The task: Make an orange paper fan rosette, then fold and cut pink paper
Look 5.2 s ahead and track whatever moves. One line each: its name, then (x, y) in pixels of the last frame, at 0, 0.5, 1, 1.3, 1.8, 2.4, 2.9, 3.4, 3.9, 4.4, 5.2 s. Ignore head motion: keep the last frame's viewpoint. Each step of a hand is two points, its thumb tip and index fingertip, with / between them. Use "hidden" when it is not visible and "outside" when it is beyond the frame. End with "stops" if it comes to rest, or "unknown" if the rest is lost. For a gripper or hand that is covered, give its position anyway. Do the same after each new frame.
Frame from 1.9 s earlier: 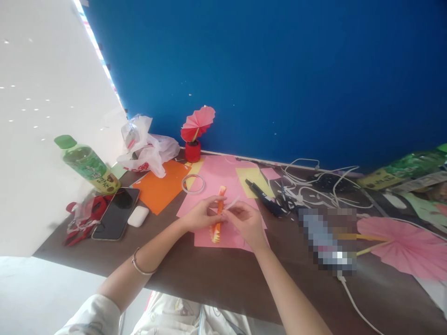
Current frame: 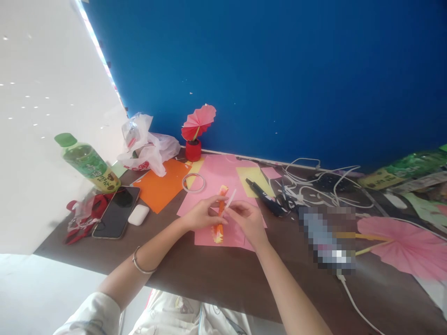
orange pleated paper fan: (221, 215) (221, 216) (221, 216) (222, 216) (220, 216) (220, 217) (221, 218) (223, 220) stops
white double-sided tape strip: (230, 200) (229, 198) (228, 199) (228, 199) (226, 201) (227, 201) (227, 203) (229, 207) (229, 210) (230, 210) hidden
left hand: (226, 223)/(228, 200) (228, 222)/(229, 202) (228, 218)/(229, 202) (228, 215)/(230, 203) (226, 216)/(228, 196) (227, 218)/(228, 192) (227, 221)/(225, 190) (229, 224)/(226, 192) (231, 228)/(230, 194) stops
right hand: (226, 209)/(228, 208) (225, 208)/(226, 207) (224, 208)/(225, 206) (224, 207)/(225, 207) (224, 209)/(224, 210) (223, 209)/(227, 209) (224, 209)/(229, 207) (229, 205)/(233, 206) (233, 203)/(235, 203) (234, 202)/(238, 196) (239, 202)/(241, 197)

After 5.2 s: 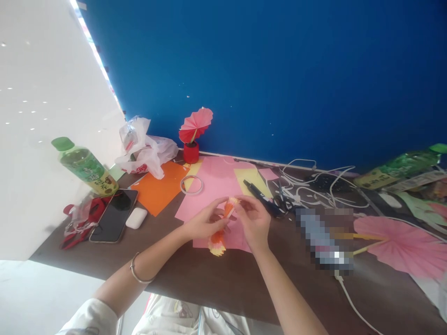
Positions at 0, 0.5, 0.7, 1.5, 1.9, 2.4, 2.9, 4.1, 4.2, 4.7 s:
orange pleated paper fan: (223, 224) (219, 220) (218, 220) (214, 219) (213, 217) (213, 217) (214, 220) (218, 212) (219, 209) (217, 205)
white double-sided tape strip: hidden hidden hidden hidden hidden hidden hidden (225, 206) (226, 200) (221, 195)
left hand: (229, 220)/(229, 198) (227, 215)/(226, 194) (227, 215)/(226, 195) (223, 213)/(224, 194) (221, 211)/(222, 193) (221, 210)/(222, 192) (223, 215)/(225, 194) (221, 212)/(226, 209) (222, 210)/(226, 209) (220, 206)/(227, 203)
right hand: (236, 204)/(238, 198) (235, 209)/(236, 204) (236, 209)/(237, 204) (237, 213)/(231, 210) (236, 213)/(230, 211) (236, 208)/(241, 204) (238, 208)/(237, 210) (235, 195)/(240, 190) (235, 198)/(239, 190) (224, 206)/(218, 205)

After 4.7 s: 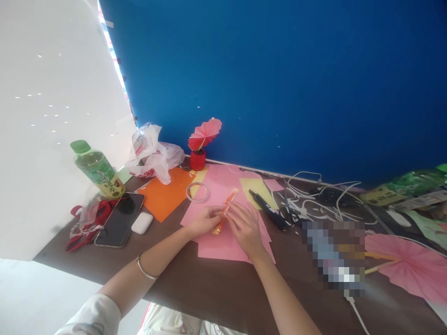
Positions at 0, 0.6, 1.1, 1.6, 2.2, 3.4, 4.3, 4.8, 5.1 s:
white double-sided tape strip: (228, 204) hidden hidden hidden hidden hidden (266, 203) (274, 201) hidden
left hand: (227, 215)/(233, 212) (225, 218)/(234, 207) (223, 218)/(233, 208) (226, 218)/(234, 210) (225, 214)/(230, 208) (224, 217)/(234, 208) (226, 216)/(231, 215) (221, 218)/(228, 217) (218, 216)/(229, 214)
right hand: (231, 216)/(225, 214) (228, 218)/(223, 214) (228, 218)/(222, 214) (230, 215)/(224, 211) (228, 218)/(221, 210) (228, 215)/(222, 211) (268, 206)/(264, 204) (276, 208)/(274, 198) (250, 206)/(245, 198)

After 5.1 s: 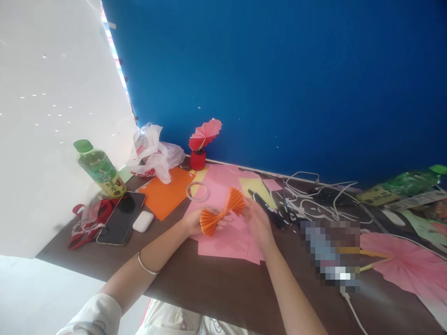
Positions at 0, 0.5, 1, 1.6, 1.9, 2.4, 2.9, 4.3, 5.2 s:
orange pleated paper fan: (223, 213) (229, 215) (242, 207) (224, 209) (225, 210) (221, 214) (223, 218) (219, 204) (219, 205)
left hand: (217, 214)/(228, 212) (217, 206)/(229, 211) (216, 204)/(218, 204) (220, 205)/(219, 200) (222, 206)/(221, 202) (220, 206)/(217, 209) unknown
right hand: (249, 205)/(244, 197) (236, 215)/(237, 208) (245, 213)/(253, 208) (229, 214)/(231, 209) (228, 215)/(230, 211) (254, 210)/(245, 205) (237, 214)/(236, 214) (235, 217)/(232, 212) (235, 218)/(233, 212)

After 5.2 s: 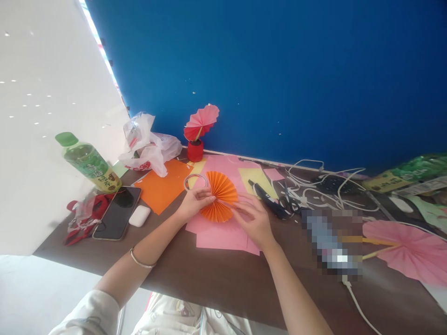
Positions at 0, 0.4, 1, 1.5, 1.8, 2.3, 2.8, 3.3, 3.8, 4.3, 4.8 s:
orange pleated paper fan: (217, 197) (216, 197) (216, 197) (216, 197) (216, 197) (217, 199) (221, 204) (223, 206) (224, 207) stops
left hand: (215, 198)/(212, 191) (213, 196)/(212, 190) (214, 196)/(212, 190) (214, 195)/(212, 190) (214, 195)/(211, 190) (214, 195)/(213, 193) (219, 200)/(218, 198) (223, 201)/(221, 201) (224, 204)/(223, 203) stops
right hand: (234, 210)/(231, 204) (235, 210)/(231, 204) (235, 211)/(231, 205) (236, 210)/(230, 206) (237, 210)/(230, 206) (239, 208)/(233, 208) (236, 211)/(231, 211) (234, 211)/(230, 212) (231, 213)/(226, 213) stops

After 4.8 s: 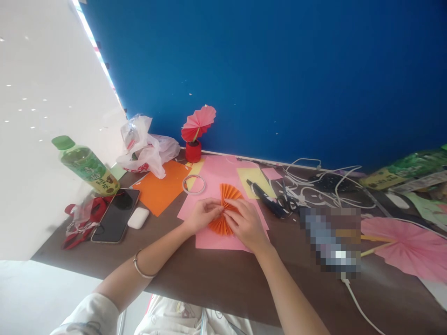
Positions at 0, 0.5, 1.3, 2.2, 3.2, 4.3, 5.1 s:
orange pleated paper fan: (224, 208) (224, 209) (220, 204) (218, 203) (219, 207) (220, 200) (221, 204)
left hand: (225, 207)/(224, 205) (225, 208)/(224, 205) (220, 201)/(218, 199) (220, 201)/(217, 201) (216, 200)/(202, 178) (218, 200)/(212, 193) (210, 193)/(210, 196)
right hand: (229, 214)/(223, 214) (228, 214)/(222, 213) (232, 212)/(227, 213) (235, 208)/(231, 209) (235, 203)/(237, 198) (233, 205)/(240, 196) (236, 203)/(237, 199)

